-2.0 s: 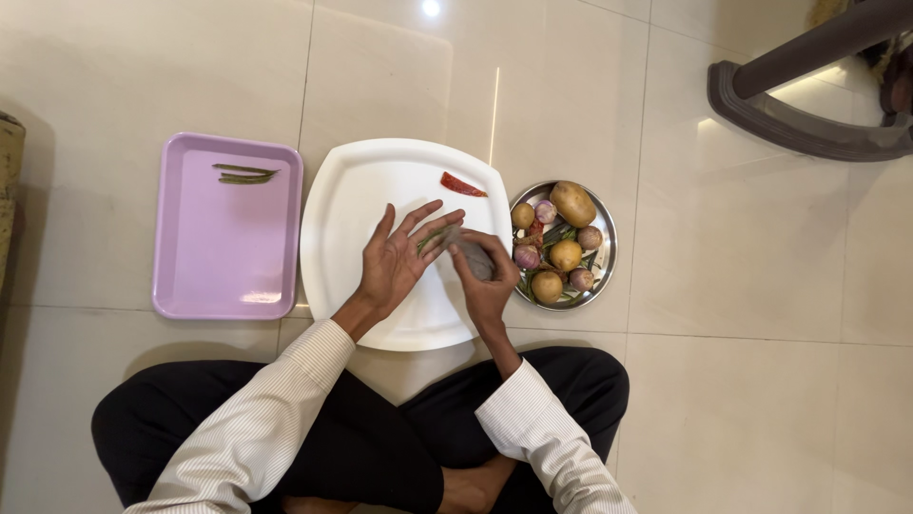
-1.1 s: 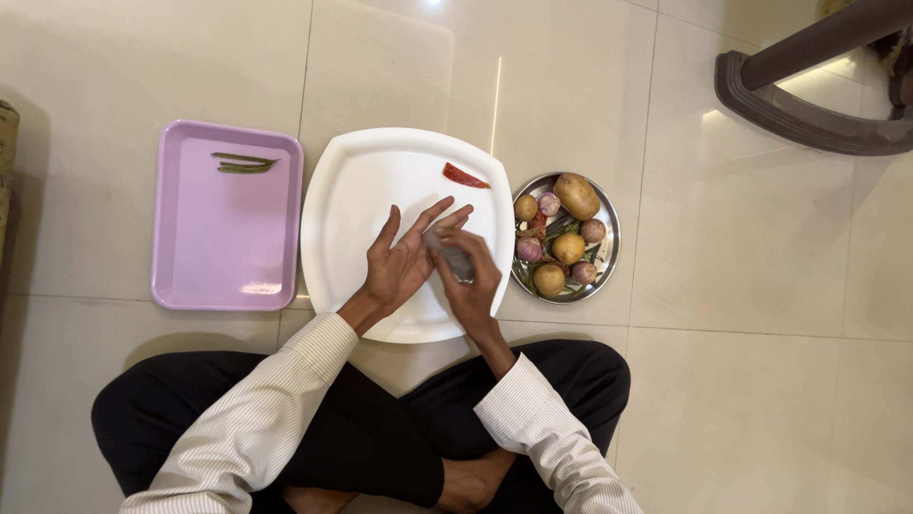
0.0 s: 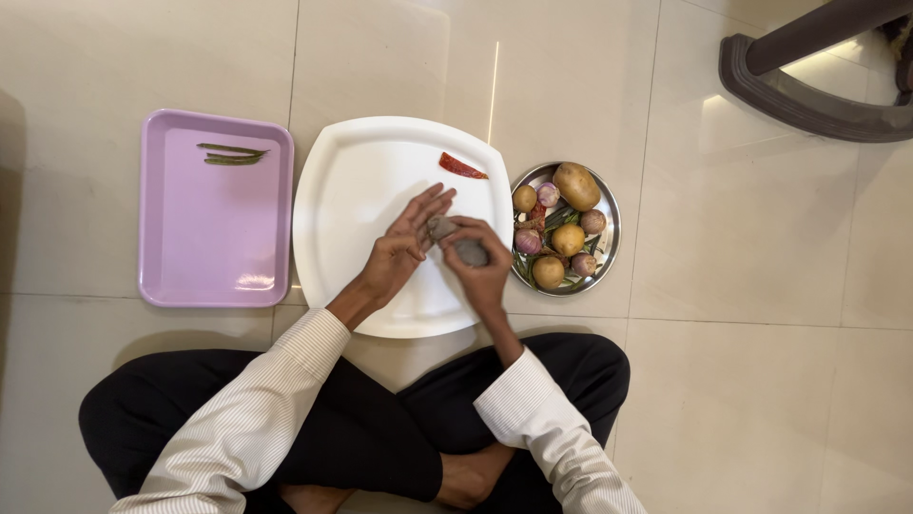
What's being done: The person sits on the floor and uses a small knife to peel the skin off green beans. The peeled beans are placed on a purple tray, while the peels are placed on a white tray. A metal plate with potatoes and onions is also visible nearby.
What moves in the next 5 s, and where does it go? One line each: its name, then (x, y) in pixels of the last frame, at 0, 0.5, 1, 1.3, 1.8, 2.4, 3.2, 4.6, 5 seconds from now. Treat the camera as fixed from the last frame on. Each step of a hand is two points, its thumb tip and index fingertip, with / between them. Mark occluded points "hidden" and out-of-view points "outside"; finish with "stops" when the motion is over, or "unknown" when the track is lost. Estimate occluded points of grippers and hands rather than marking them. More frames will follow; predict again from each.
grey cloth: (462, 244) (484, 232) (460, 236) (476, 232) (461, 244) (469, 240) (454, 231) (431, 278) (440, 292)
green bean pod: (428, 230) (444, 224) (436, 227) (443, 221) (446, 216) (434, 225) (428, 221) hidden (413, 289)
left hand: (417, 251)/(443, 185) (437, 226)/(452, 206) (429, 219)/(440, 201) (440, 223)/(447, 196) (436, 220)/(444, 190) (390, 189)/(452, 195) (428, 227)/(436, 193) (378, 205)/(449, 203) (379, 240)/(437, 223)
right hand: (443, 244)/(448, 236) (463, 223)/(473, 218) (443, 233)/(449, 210) (458, 228)/(464, 205) (445, 237)/(447, 214) (448, 238)/(452, 218) (442, 229)/(444, 205) (414, 270)/(414, 244) (422, 290)/(432, 263)

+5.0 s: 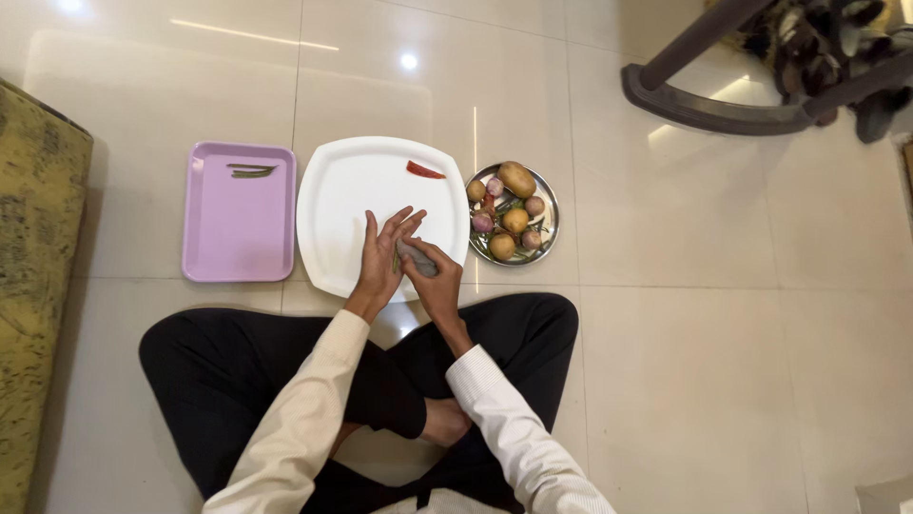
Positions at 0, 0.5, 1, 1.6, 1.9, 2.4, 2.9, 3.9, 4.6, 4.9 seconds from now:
grey cloth: (418, 258) (420, 279) (435, 284) (422, 297) (424, 304) (433, 322) (434, 310) (440, 319) (414, 314) (400, 317)
green bean pod: (397, 258) (396, 266) (398, 276) (395, 287) (392, 296) (382, 274) (402, 300) (415, 303) (404, 292) (397, 290)
left hand: (366, 214)/(413, 209) (371, 237)/(382, 224) (408, 277)/(410, 269) (401, 284)/(402, 278) (403, 288)/(399, 287) (376, 263)/(375, 263) (400, 293)/(396, 292) (407, 304)/(415, 279) (388, 300)/(393, 271) (377, 301)/(385, 272)
right hand: (403, 257)/(410, 236) (398, 282)/(405, 261) (413, 289)/(420, 268) (414, 297)/(416, 275) (406, 304)/(409, 288) (422, 312)/(423, 295) (420, 301)/(422, 287) (424, 311)/(427, 293) (403, 304)/(404, 287) (391, 311)/(391, 292)

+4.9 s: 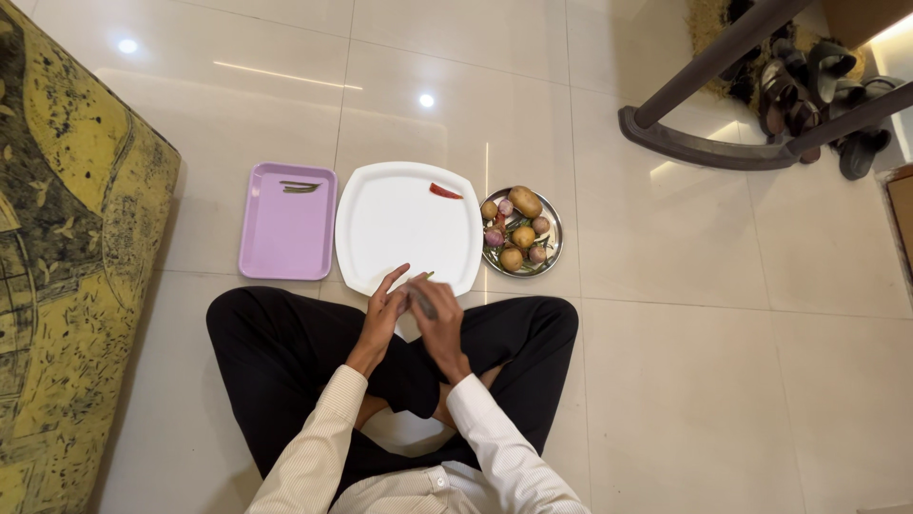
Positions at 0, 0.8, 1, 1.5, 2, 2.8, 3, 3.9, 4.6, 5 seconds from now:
grey cloth: (422, 301) (427, 288) (420, 310) (442, 302) (432, 313) (444, 301) (437, 310) (448, 309) (434, 310) (452, 296)
green bean pod: (419, 281) (409, 297) (423, 288) (422, 297) (433, 289) (424, 302) (436, 288) (434, 298) (437, 287) (431, 296)
left hand: (403, 288)/(410, 267) (401, 291)/(411, 277) (404, 298)/(415, 278) (411, 298)/(419, 281) (412, 298)/(423, 282) stops
right hand: (414, 297)/(415, 279) (414, 287)/(412, 271) (413, 309)/(410, 290) (428, 299)/(430, 281) (425, 308)/(425, 290) (434, 299)/(438, 281) (431, 302)/(435, 286) (434, 304)/(438, 287) (426, 306)/(427, 288) (440, 291)/(445, 276)

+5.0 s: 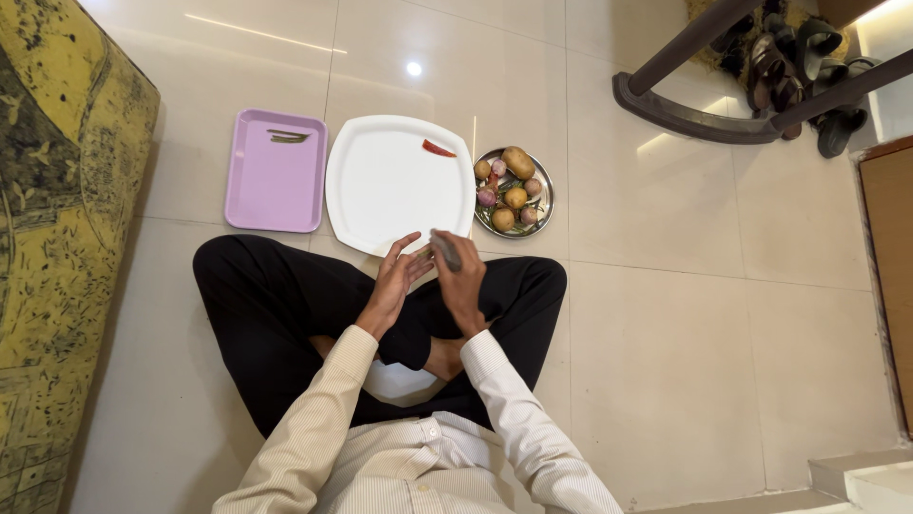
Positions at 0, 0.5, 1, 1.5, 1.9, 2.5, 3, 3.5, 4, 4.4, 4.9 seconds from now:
grey cloth: (447, 251) (430, 263) (432, 262) (445, 250) (452, 251) (447, 258) (450, 262) (456, 259) (455, 262) (439, 255) (381, 206)
green bean pod: (424, 253) (431, 246) (427, 248) (423, 249) (424, 257) (422, 254) (425, 257) (430, 256) (430, 257) (417, 255) (311, 167)
left hand: (410, 250)/(421, 235) (413, 253)/(420, 235) (404, 243)/(410, 237) (415, 250)/(428, 243) (405, 246)/(414, 249) (419, 249)/(419, 250) (424, 254)/(423, 256) (425, 260)/(423, 264) (422, 257)/(424, 259) (413, 252)/(413, 251) (308, 165)/(307, 160)
right hand: (434, 246)/(440, 231) (423, 258)/(423, 240) (421, 260)/(425, 238) (441, 246)/(449, 228) (449, 248)/(455, 230) (434, 255)/(443, 239) (438, 259)/(444, 244) (443, 254)/(451, 240) (446, 258)/(450, 243) (429, 252)/(436, 236) (362, 208)/(364, 206)

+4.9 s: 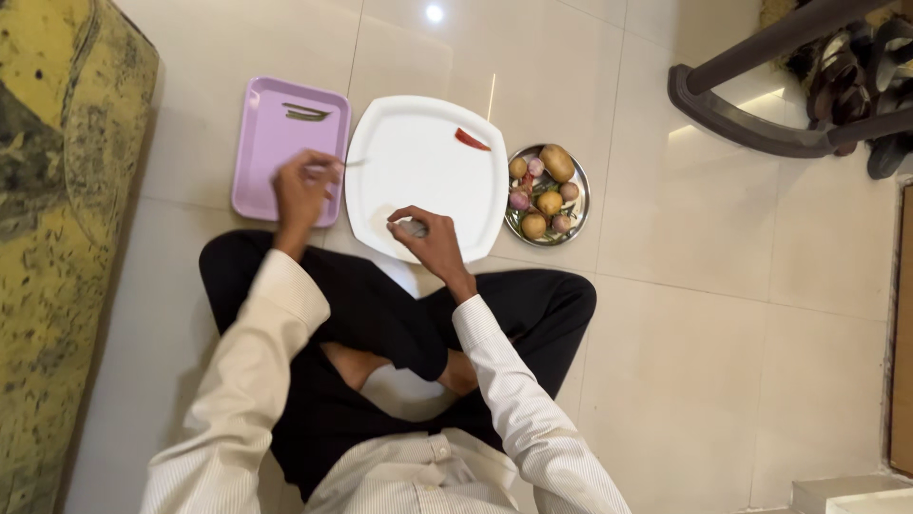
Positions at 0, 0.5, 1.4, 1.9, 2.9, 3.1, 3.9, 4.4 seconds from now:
grey cloth: (412, 227) (383, 189) (531, 243) (594, 263) (592, 244) (591, 249) (586, 261) (595, 268)
green bean pod: (338, 166) (317, 128) (302, 126) stops
left hand: (337, 169)/(336, 163) (304, 119)/(300, 117) (426, 254)/(425, 216) (502, 278)/(511, 245) (533, 203)/(535, 195) (540, 197)/(544, 188) (537, 216)/(540, 214) (541, 224)/(550, 222)
right hand: (392, 228)/(394, 224) (363, 184)/(362, 183) (517, 237)/(514, 233) (587, 250)/(582, 246) (580, 234)/(577, 231) (581, 237)/(577, 234) (580, 249)/(575, 249) (593, 252)/(588, 252)

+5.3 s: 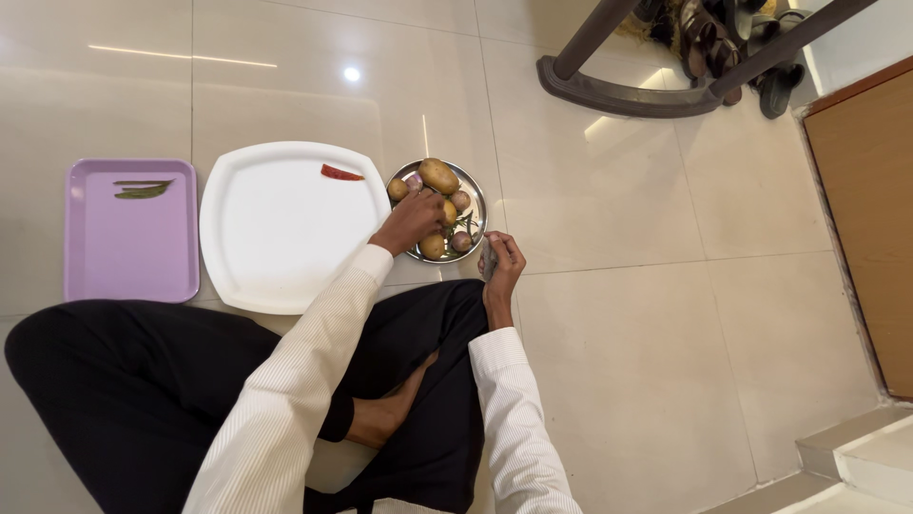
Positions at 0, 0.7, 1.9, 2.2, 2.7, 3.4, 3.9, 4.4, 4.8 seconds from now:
grey cloth: (489, 258) (342, 189) (327, 209) (326, 216) (327, 220) (331, 217) (320, 228) (330, 227) (338, 231)
dark green bean pod: hidden (308, 223) (312, 206) (310, 206) (305, 210) (305, 213) (307, 204) (305, 223) (316, 229)
left hand: (443, 228)/(440, 222) (299, 230)/(317, 219) (302, 220)/(306, 187) (297, 221)/(305, 189) (298, 225)/(308, 190) (298, 220)/(304, 190) (297, 223)/(302, 191) (297, 227)/(307, 198) (306, 238)/(312, 208)
right hand: (495, 235)/(486, 236) (331, 194)/(326, 177) (321, 216)/(307, 197) (315, 223)/(299, 202) (320, 221)/(305, 202) (320, 217)/(310, 198) (311, 229)/(304, 208) (319, 226)/(309, 205) (331, 235)/(322, 210)

